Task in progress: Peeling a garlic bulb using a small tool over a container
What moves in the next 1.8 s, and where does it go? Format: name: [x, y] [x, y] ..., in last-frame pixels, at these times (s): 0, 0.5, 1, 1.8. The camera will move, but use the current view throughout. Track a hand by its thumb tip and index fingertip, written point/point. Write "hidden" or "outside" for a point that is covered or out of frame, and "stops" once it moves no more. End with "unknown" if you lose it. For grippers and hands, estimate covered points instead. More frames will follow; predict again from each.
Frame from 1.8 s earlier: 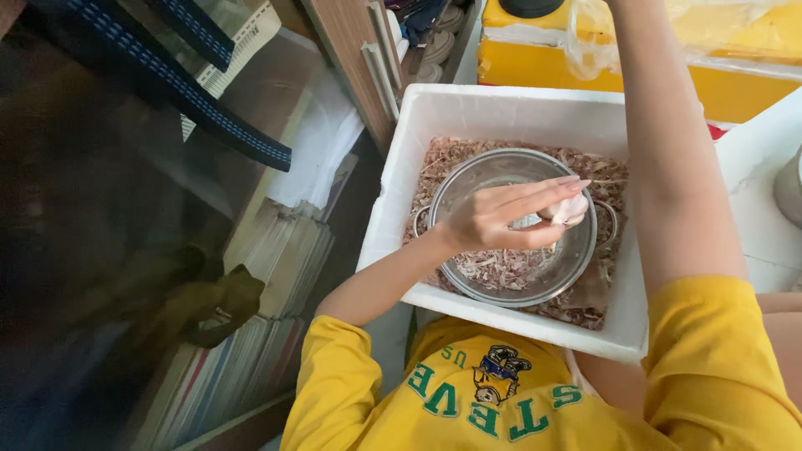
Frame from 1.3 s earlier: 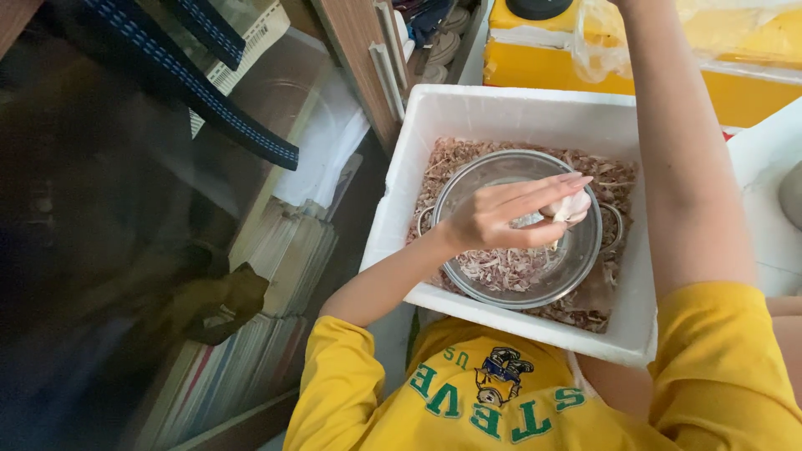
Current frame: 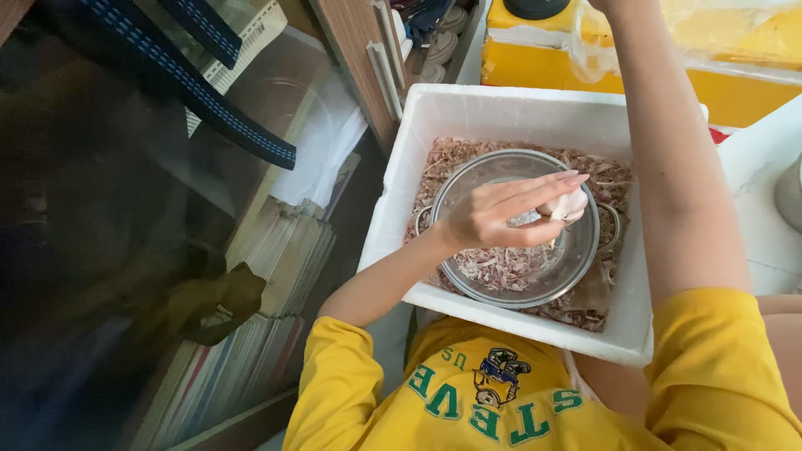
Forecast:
garlic bulb: [565, 204] [565, 202] [559, 202] [536, 187]
left hand: [561, 217]/[559, 222] [568, 218]/[560, 224] [561, 212]/[554, 221] [542, 201]/[526, 200]

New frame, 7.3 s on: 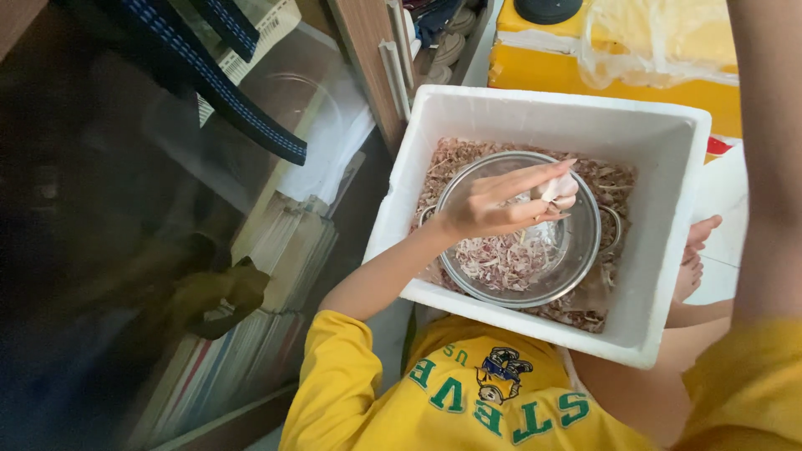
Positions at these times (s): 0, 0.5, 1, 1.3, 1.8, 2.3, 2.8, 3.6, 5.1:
garlic bulb: [556, 189] [551, 190] [551, 206] [557, 202] [559, 205] [555, 208] [554, 208] [555, 206] [544, 193]
small wooden-handled knife: hidden [683, 44] [603, 200] [607, 198] [619, 195] [610, 199] [609, 202] [613, 202] [600, 200]
left hand: [555, 206]/[546, 205] [556, 204]/[531, 203] [555, 234]/[545, 227] [559, 232]/[540, 211] [550, 237]/[554, 226] [551, 228]/[573, 231] [565, 237]/[574, 231] [565, 227]/[568, 225] [539, 215]/[547, 219]

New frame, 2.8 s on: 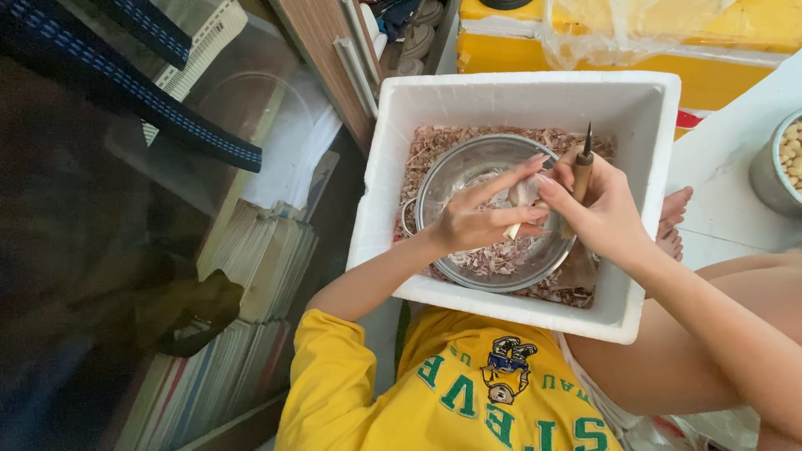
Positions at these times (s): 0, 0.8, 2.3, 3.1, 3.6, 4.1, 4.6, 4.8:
garlic bulb: [525, 190] [525, 188] [512, 177] [495, 167] [499, 172] stops
small wooden-handled knife: [580, 179] [584, 178] [569, 178] [545, 201] [542, 198] [541, 197] [536, 196] [544, 196]
left hand: [538, 220]/[544, 214] [537, 209]/[537, 208] [510, 199]/[516, 203] [495, 185]/[496, 188] [503, 194]/[507, 201] [509, 197]/[513, 202] stops
right hand: [552, 184]/[577, 189] [549, 187]/[575, 194] [578, 163]/[559, 167] [534, 202]/[525, 160] [539, 201]/[524, 160] [542, 200]/[525, 160] [544, 197]/[520, 171] [546, 197]/[520, 176]

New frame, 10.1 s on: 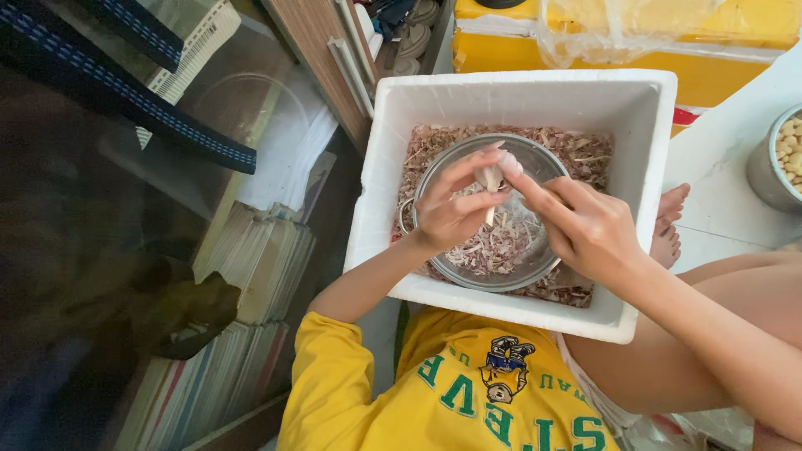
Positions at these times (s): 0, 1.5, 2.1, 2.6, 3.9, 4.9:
small wooden-handled knife: [549, 195] [532, 197] [530, 197] [532, 198] [548, 197] [533, 199]

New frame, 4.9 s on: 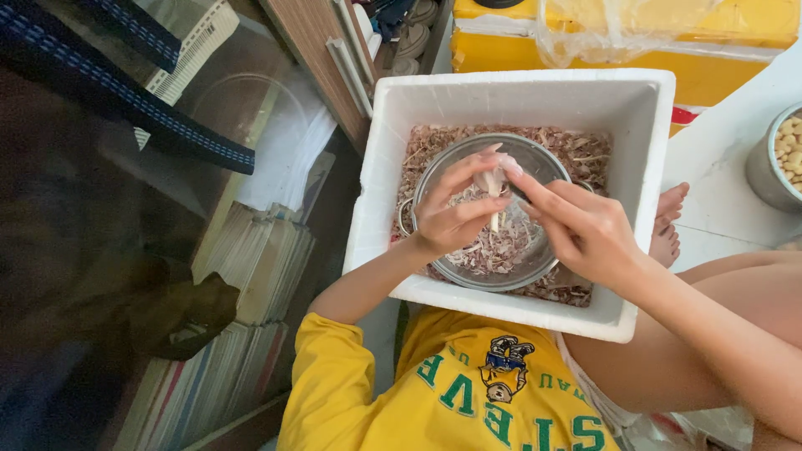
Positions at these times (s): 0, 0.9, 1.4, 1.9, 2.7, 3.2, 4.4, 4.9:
small wooden-handled knife: [533, 199] [546, 195] [548, 194] [530, 198] [549, 197] [538, 198] [548, 196] [531, 201]

